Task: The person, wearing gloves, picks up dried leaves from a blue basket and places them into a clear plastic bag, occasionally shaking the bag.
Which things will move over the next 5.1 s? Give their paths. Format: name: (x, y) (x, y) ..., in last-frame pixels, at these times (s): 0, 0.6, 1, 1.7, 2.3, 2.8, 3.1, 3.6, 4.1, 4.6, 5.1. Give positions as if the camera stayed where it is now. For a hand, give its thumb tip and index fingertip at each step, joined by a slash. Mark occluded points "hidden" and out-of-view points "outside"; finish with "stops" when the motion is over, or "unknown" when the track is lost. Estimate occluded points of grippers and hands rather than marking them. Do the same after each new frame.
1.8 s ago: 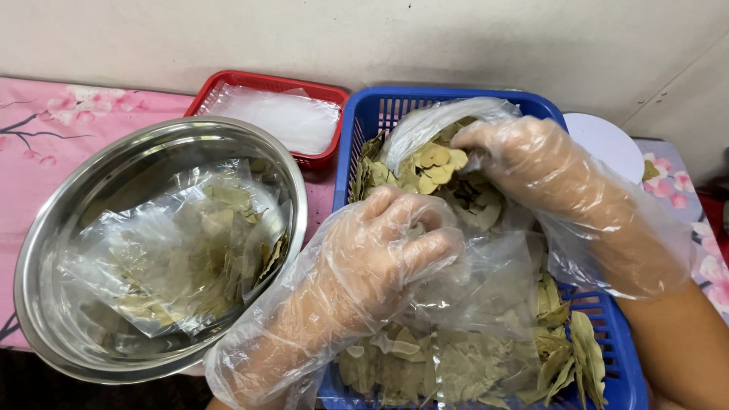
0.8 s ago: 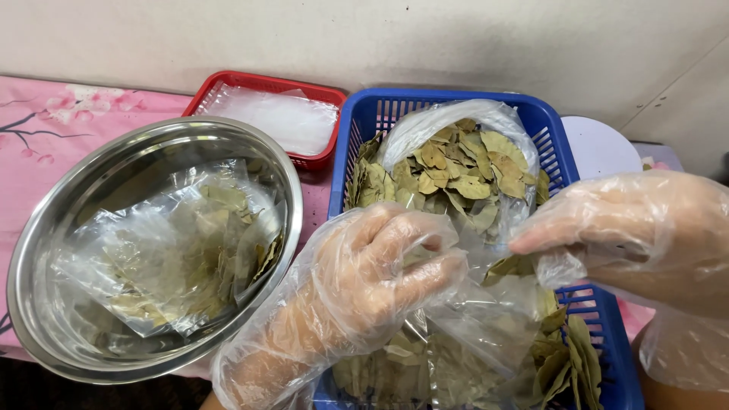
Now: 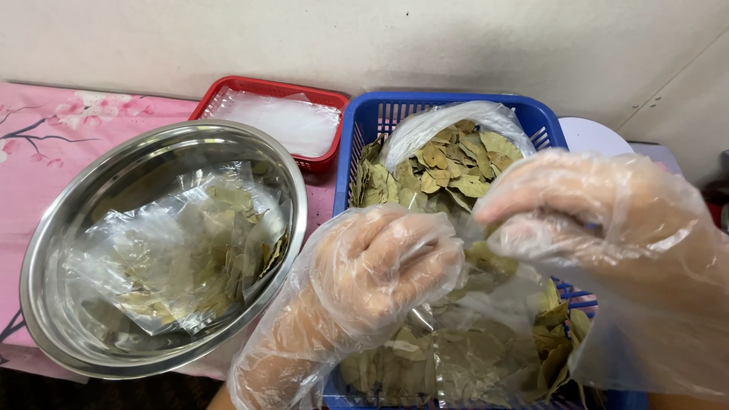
clear plastic bag: (484, 290) (469, 275) (476, 271) (474, 269) (476, 270) (482, 271) (478, 273) (478, 271) (473, 279) (463, 276) (462, 275)
bunch of dried bay leaves: (490, 256) (469, 257) (468, 254) (466, 252) (464, 248) hidden hidden hidden hidden hidden hidden
bunch of dried bay leaves: hidden hidden (458, 171) (439, 177) (491, 137) (517, 185) (508, 212) (503, 201) (497, 206) (481, 207) (467, 223)
left hand: (450, 253)/(453, 246) (436, 250)/(451, 251) (444, 249)/(450, 248) (442, 248)/(450, 247) (439, 245)/(447, 243) (436, 241)/(453, 240) (438, 239)/(451, 234) (431, 227)/(448, 234) (440, 241)/(453, 239) (436, 241)/(446, 237) (426, 237)/(440, 234)
right hand: (507, 235)/(484, 211) (450, 183)/(439, 146) (465, 183)/(448, 166) (429, 196)/(415, 149) (471, 144)/(481, 146) (535, 177)/(521, 148) (518, 213)/(511, 184) (516, 196)/(511, 170) (514, 201)/(501, 177) (481, 229)/(472, 183) (474, 227)/(473, 188)

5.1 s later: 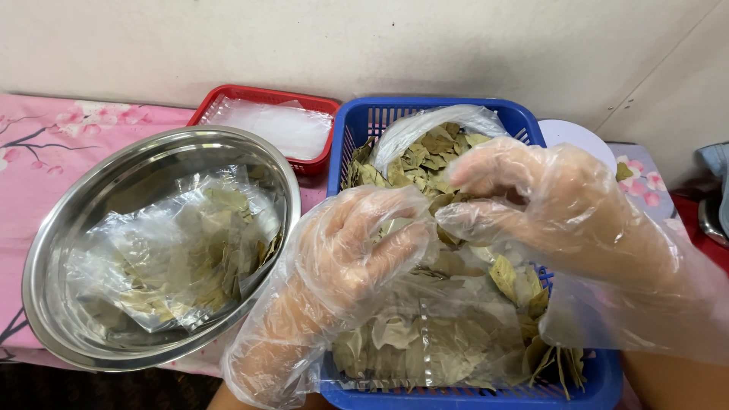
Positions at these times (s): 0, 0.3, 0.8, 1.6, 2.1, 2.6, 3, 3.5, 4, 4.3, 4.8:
clear plastic bag: (444, 262) (446, 260) (441, 261) (438, 243) (447, 259) (408, 265) (209, 237) (189, 237) stops
clear plastic bag: hidden hidden hidden hidden hidden (461, 266) (439, 252) (441, 253) (440, 248) (440, 248) (461, 245)
bunch of dried bay leaves: (450, 216) (446, 251) (439, 266) (445, 237) (456, 263) hidden hidden hidden hidden hidden hidden
left hand: (411, 228)/(423, 224) (414, 231)/(422, 225) (413, 232)/(420, 225) (438, 266)/(431, 201) (437, 262)/(442, 244) (400, 260)/(400, 251) (229, 237)/(229, 239) (252, 259)/(228, 278) (291, 239)/(209, 207) (348, 244)/(282, 198) (426, 258)/(407, 222)
right hand: (456, 219)/(455, 184) (454, 217)/(440, 201) (489, 218)/(440, 191) (473, 207)/(480, 174) (483, 212)/(530, 202) (475, 240)/(464, 225) (462, 210)/(459, 217) (463, 214)/(468, 229) (490, 229)/(484, 182) (479, 247)/(470, 176) (487, 206)/(487, 200)

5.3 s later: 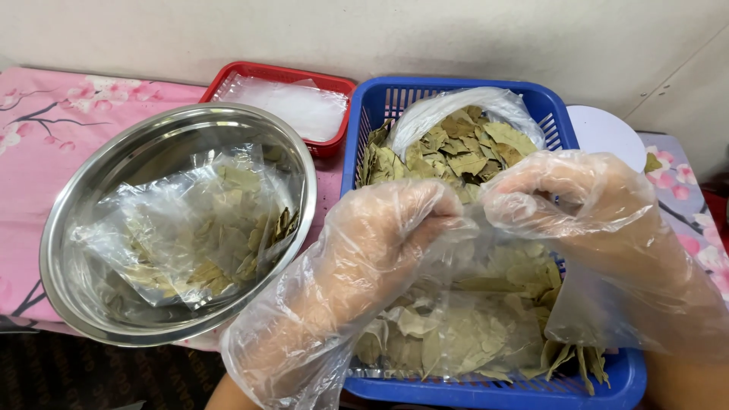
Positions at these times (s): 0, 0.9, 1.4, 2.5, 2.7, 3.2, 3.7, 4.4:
clear plastic bag: (478, 251) (483, 251) (482, 272) (499, 278) (484, 269) (491, 287) (485, 284) (486, 294)
left hand: (460, 217)/(453, 219) (457, 213)/(454, 192) (481, 258)/(479, 208) (493, 259)/(486, 245) (487, 244)/(485, 224) (449, 237)/(467, 247) (451, 258)/(463, 254) (455, 240)/(452, 240)
right hand: (499, 198)/(503, 208) (513, 178)/(521, 200) (492, 292)/(566, 261) (483, 306)/(595, 257) (517, 316)/(510, 226) (556, 347)/(540, 323) (504, 282)/(505, 270) (542, 266)/(543, 248)

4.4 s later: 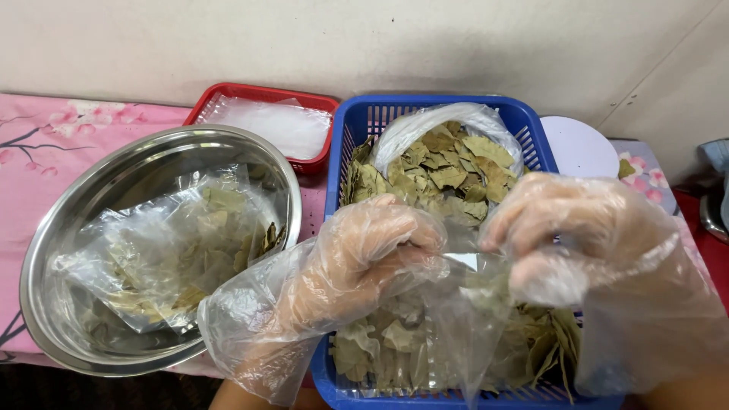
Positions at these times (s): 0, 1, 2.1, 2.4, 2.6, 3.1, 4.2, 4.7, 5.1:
clear plastic bag: (467, 307) (430, 284) (443, 256) (440, 255) stops
bunch of dried bay leaves: hidden (464, 154) (538, 175) (540, 154) (507, 180) (492, 195) (438, 262) (430, 271) (428, 271)
left hand: (433, 255)/(431, 256) (387, 247)/(436, 233) (434, 228)/(447, 204) (442, 218)/(442, 172) (449, 227)/(449, 173) (441, 229)/(446, 175) (436, 224)/(440, 176) (430, 240)/(437, 210) (429, 238)/(438, 219)
right hand: (521, 276)/(521, 259) (468, 157)/(453, 141) (516, 192)/(521, 162) (566, 151)/(575, 172) (501, 188)/(535, 148) (482, 207)/(487, 174) (468, 213)/(479, 215) (485, 228)/(466, 217) (489, 220)/(474, 198)

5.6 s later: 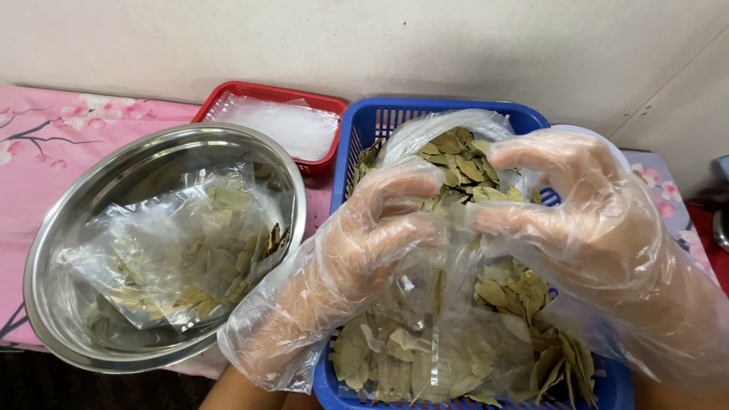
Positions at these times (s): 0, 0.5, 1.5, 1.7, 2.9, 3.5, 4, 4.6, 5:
clear plastic bag: (439, 268) (441, 277) (425, 278) (426, 275) (447, 303) (447, 314) (437, 297) (435, 294) (434, 289)
bunch of dried bay leaves: hidden hidden (497, 291) (511, 278) (512, 232) (502, 258) (529, 224) (497, 214) (474, 220)
left hand: (436, 245)/(441, 217) (415, 240)/(442, 239) (404, 245)/(428, 242) (412, 246)/(419, 235) (458, 264)/(451, 209) (471, 280)/(479, 265) (445, 261)/(461, 261) (445, 262)/(455, 253) (448, 252)/(452, 236)
right hand: (477, 222)/(493, 179) (565, 263)/(533, 251) (500, 272)/(469, 266) (527, 287)/(491, 261) (505, 250)/(487, 234) (508, 280)/(475, 250) (499, 254)/(514, 245) (520, 201)/(508, 177) (502, 212)/(509, 201)

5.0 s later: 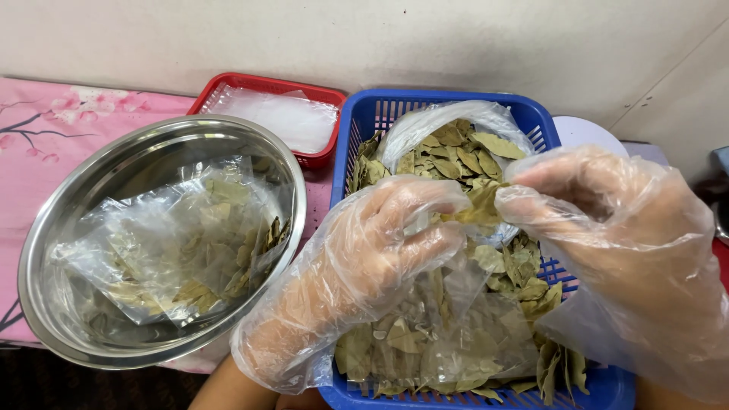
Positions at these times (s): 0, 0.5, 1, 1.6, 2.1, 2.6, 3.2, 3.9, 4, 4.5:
clear plastic bag: (442, 273) (437, 272) (445, 272) (444, 267) (439, 240) (447, 258) (427, 229) (433, 232) (436, 232) (442, 234)
bunch of dried bay leaves: (481, 205) (485, 224) (480, 258) hidden hidden hidden hidden hidden hidden hidden
bunch of dried bay leaves: hidden hidden hidden hidden hidden hidden (510, 264) (508, 263) (509, 264) (591, 221)
left hand: (455, 237)/(461, 220) (455, 245)/(464, 232) (452, 247)/(458, 195) (443, 235)/(446, 216) (422, 213)/(446, 182) (463, 231)/(466, 214) (418, 208)/(400, 192) (397, 205)/(418, 215) (398, 204)/(422, 213) (418, 223)/(435, 222)
right hand: (509, 197)/(516, 186) (508, 219)/(508, 196) (499, 235)/(507, 232) (520, 267)/(491, 200) (492, 218)/(522, 219) (464, 240)/(475, 222) (529, 323)/(510, 263) (511, 297)/(508, 261) (512, 305)/(512, 262) (584, 240)/(574, 212)

